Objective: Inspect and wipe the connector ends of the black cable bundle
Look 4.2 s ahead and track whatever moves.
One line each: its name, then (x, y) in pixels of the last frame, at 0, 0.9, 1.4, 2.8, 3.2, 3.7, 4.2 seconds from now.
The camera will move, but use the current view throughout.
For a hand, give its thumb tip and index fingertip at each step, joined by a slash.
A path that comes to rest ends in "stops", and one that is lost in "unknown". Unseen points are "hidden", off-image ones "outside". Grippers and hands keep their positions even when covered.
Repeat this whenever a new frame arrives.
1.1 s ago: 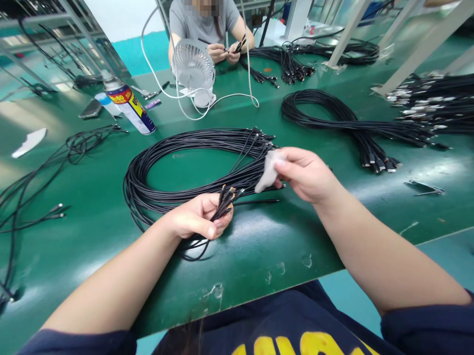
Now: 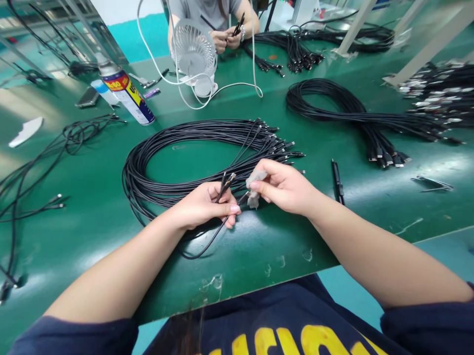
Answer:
grey wiping cloth: (255, 187) (245, 194) (246, 192) (248, 189) (247, 203) (251, 195) (255, 187)
right hand: (245, 186)/(257, 188) (241, 195)/(248, 193) (245, 189)/(244, 199) (246, 186)/(247, 185) (240, 192)/(247, 203) (245, 196)/(250, 205) (255, 175)/(261, 188)

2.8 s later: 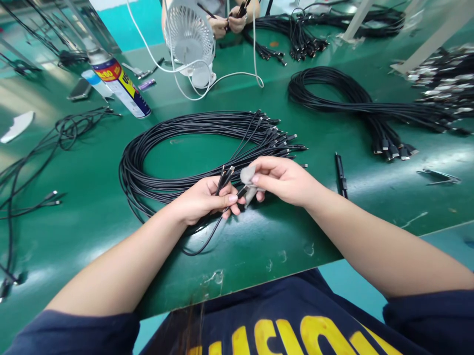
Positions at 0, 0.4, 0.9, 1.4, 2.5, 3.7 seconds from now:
grey wiping cloth: (249, 183) (248, 198) (252, 190) (256, 181) (247, 187) (303, 140)
black cable bundle: (212, 174) (212, 173) (213, 173) (212, 173) (211, 174) (195, 187)
left hand: (243, 201)/(222, 198) (242, 201)/(221, 198) (246, 205)/(218, 200) (245, 201)/(216, 197) (247, 211)/(220, 198) (165, 208)/(175, 195)
right hand: (246, 181)/(247, 180) (240, 187)/(248, 198) (245, 191)/(251, 200) (256, 169)/(262, 182) (242, 187)/(244, 190) (314, 165)/(326, 162)

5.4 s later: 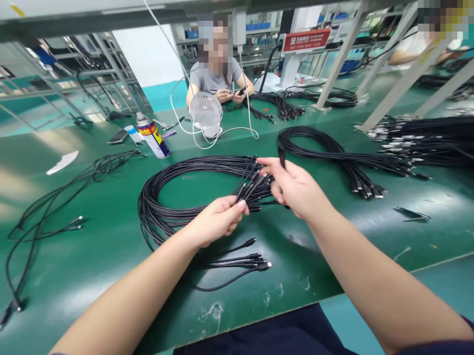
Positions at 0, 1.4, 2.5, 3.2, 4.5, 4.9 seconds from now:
black pen-shaped tool: hidden (263, 180) (269, 182) (261, 191) (275, 170) (264, 184)
black cable bundle: (211, 205) (223, 194) (218, 197) (214, 201) (208, 204) (210, 207)
left hand: (254, 200)/(245, 214) (260, 198)/(257, 208) (255, 193)/(261, 205) (252, 191)/(264, 212) (257, 198)/(254, 202) (259, 204)/(261, 210)

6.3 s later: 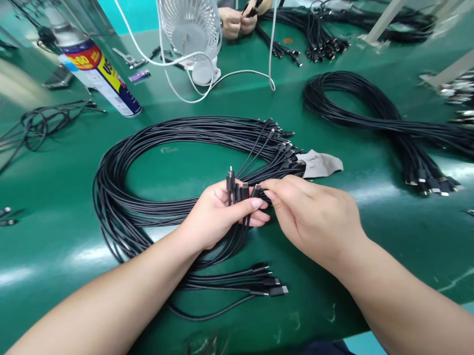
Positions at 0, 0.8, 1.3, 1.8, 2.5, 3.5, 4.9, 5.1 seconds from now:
black pen-shaped tool: (267, 194) (265, 197) (265, 197) (266, 197) (270, 197) (287, 193) (295, 183) (296, 182)
black cable bundle: (193, 206) (191, 207) (190, 206) (191, 207) (191, 206) (194, 207) (225, 196) (203, 207)
left hand: (268, 202)/(260, 196) (270, 203)/(255, 199) (269, 203)/(256, 203) (268, 203)/(258, 203) (267, 203)/(257, 200) (269, 208)/(264, 208) (288, 213)/(285, 211) (281, 213)/(278, 210)
right hand: (273, 192)/(264, 187) (271, 193)/(261, 191) (272, 193)/(260, 192) (275, 193)/(260, 192) (281, 194)/(262, 188) (271, 192)/(261, 197) unknown

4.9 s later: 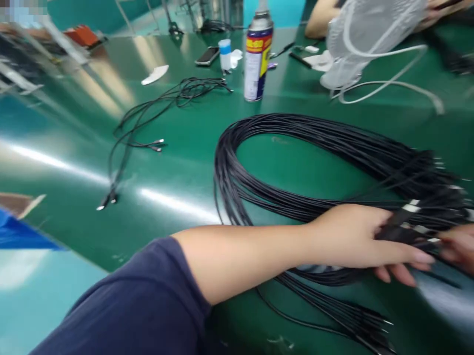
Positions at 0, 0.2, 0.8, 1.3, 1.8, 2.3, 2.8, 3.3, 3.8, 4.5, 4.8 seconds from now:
black pen-shaped tool: (467, 238) (467, 237) outside outside (424, 241) (420, 241) outside outside outside (469, 245) outside
black cable bundle: (322, 204) (294, 203) (326, 200) (330, 201) (342, 202) (339, 202) (335, 201) (335, 200) (332, 200) (337, 200) (336, 201)
left hand: (445, 270)/(431, 263) (437, 264)/(416, 256) (457, 257)/(423, 254) (457, 256)/(421, 249) (463, 250)/(429, 252) (466, 252)/(425, 250) (453, 248)/(417, 243) (442, 242)/(419, 242) (435, 241)/(415, 251) (452, 249)/(420, 253) (464, 262)/(424, 260)

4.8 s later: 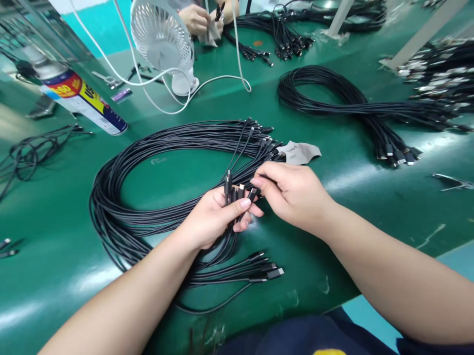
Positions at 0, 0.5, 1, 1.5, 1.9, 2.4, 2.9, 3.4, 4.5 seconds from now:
black pen-shaped tool: (268, 181) (269, 181) (273, 179) (272, 191) (257, 190) (254, 196) (253, 197) (255, 196) (301, 194)
left hand: (260, 201)/(258, 207) (255, 197)/(251, 192) (257, 203)/(255, 203) (252, 202)/(257, 207) (247, 198)/(252, 198) (251, 201)/(251, 201) stops
right hand: (255, 178)/(259, 190) (248, 183)/(249, 186) (250, 180)/(253, 191) (249, 190)/(253, 205) (262, 186)/(254, 190) (261, 193)/(249, 190) (260, 194)/(249, 192) (264, 193)/(250, 193) (271, 193)/(251, 189)

